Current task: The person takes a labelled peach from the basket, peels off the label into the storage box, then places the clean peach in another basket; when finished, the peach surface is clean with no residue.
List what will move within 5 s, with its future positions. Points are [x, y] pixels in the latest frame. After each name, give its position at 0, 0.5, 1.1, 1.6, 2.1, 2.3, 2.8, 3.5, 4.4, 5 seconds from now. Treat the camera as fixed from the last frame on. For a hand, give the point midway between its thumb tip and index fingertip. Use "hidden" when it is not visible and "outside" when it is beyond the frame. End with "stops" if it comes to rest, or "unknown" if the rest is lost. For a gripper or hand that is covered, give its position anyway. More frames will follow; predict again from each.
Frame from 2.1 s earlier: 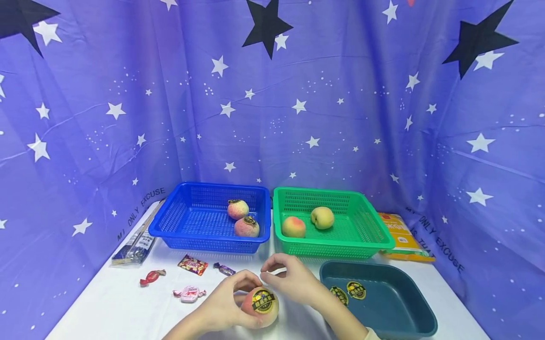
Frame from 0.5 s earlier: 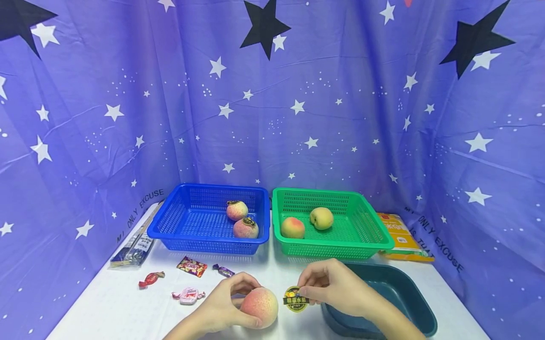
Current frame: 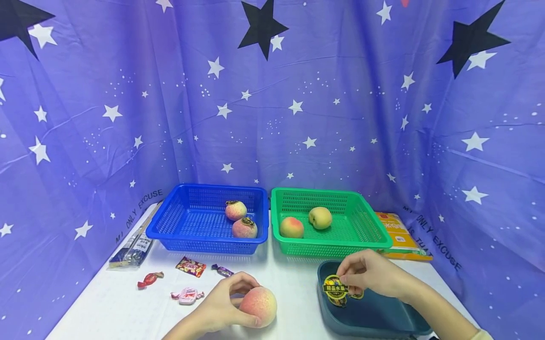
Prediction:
pink and yellow peach: [258, 307] [258, 307] [257, 306] [257, 306] [257, 305] [258, 306] [274, 282] [303, 219] [318, 229] [324, 230]
black and gold label: [336, 287] [344, 311] [344, 319] stops
left hand: [271, 303] [271, 303] [271, 303] [271, 304] [272, 303] [272, 303] [288, 278] [318, 214] [333, 226] [334, 221]
right hand: [351, 280] [362, 303] [371, 295] [382, 244] [390, 228] stops

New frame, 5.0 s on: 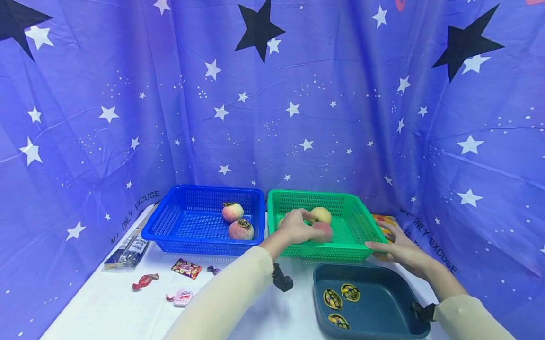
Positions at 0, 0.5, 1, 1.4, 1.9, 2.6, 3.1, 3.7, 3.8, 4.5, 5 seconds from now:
pink and yellow peach: [241, 231] [241, 231] [241, 231] [241, 231] [241, 231] [242, 231] [243, 231] [241, 215] [244, 214] [252, 280] [256, 305]
black and gold label: [244, 224] [244, 224] [244, 224] [244, 224] [244, 224] [247, 225] [245, 224] [241, 205] [243, 205] [253, 272] [259, 299]
left hand: [330, 223] [323, 221] [294, 208] [267, 212] [258, 223] [256, 228] [256, 230] [254, 209] [256, 209] [267, 276] [271, 300]
right hand: [385, 233] [377, 235] [344, 242] [303, 260] [278, 258] [273, 242] [269, 240] stops

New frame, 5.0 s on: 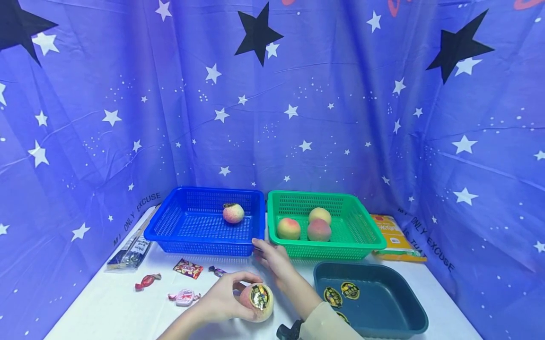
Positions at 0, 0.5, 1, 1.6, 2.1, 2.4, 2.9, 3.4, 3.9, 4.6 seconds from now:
black and gold label: [260, 297] [258, 297] [260, 298] [261, 297] [269, 291] [300, 280] [339, 286] [355, 310] [356, 315] [356, 315]
right hand: [265, 240] [267, 260] [269, 283] [272, 292] [285, 286] [315, 273] [354, 278] [375, 300] [382, 282] [385, 226]

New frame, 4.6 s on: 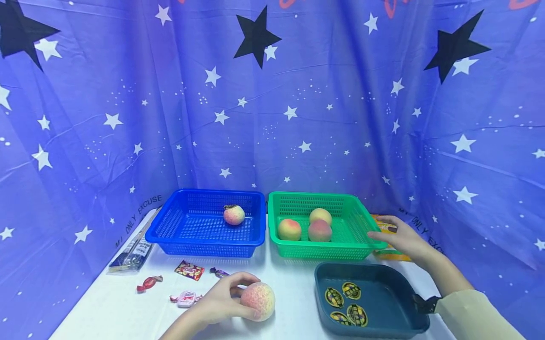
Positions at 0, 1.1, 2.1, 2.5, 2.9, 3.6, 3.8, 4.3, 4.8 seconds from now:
pink and yellow peach: [257, 301] [267, 267] [298, 206] [299, 208] [298, 209] [298, 218] stops
left hand: [270, 297] [279, 261] [309, 202] [311, 204] [308, 207] [314, 204] [314, 204] [299, 200] [262, 194]
right hand: [385, 225] [382, 230] [381, 229] [382, 230] [383, 230] [382, 229] [382, 229] [370, 228] [328, 238]

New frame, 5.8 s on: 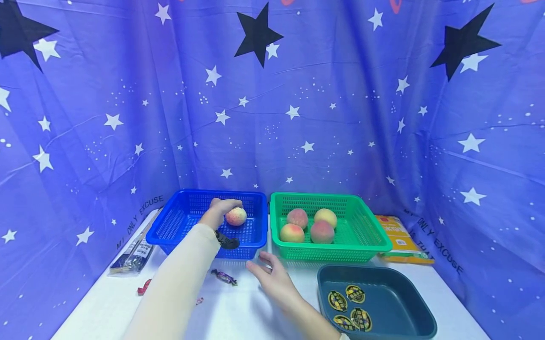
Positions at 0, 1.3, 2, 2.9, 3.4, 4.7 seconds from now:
pale yellow blushed peach: [236, 216] [238, 215] [242, 205] [251, 287] [258, 309] [260, 311]
black and gold label: hidden hidden [238, 196] [250, 276] [261, 298] [264, 301]
left hand: [242, 205] [246, 209] [251, 200] [262, 282] [271, 304] [271, 305]
right hand: [267, 256] [266, 241] [267, 240] [264, 242] [264, 240] [270, 295]

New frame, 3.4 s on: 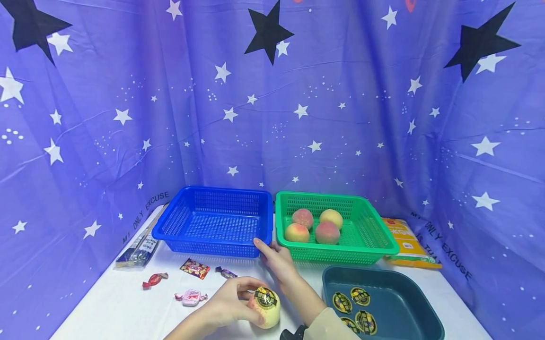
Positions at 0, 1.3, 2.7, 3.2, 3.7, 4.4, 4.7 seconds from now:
black and gold label: [266, 297] [268, 300] [371, 301] [391, 322] stops
right hand: [270, 239] [276, 295] [378, 291] [400, 312] [398, 288] [403, 235] [401, 237]

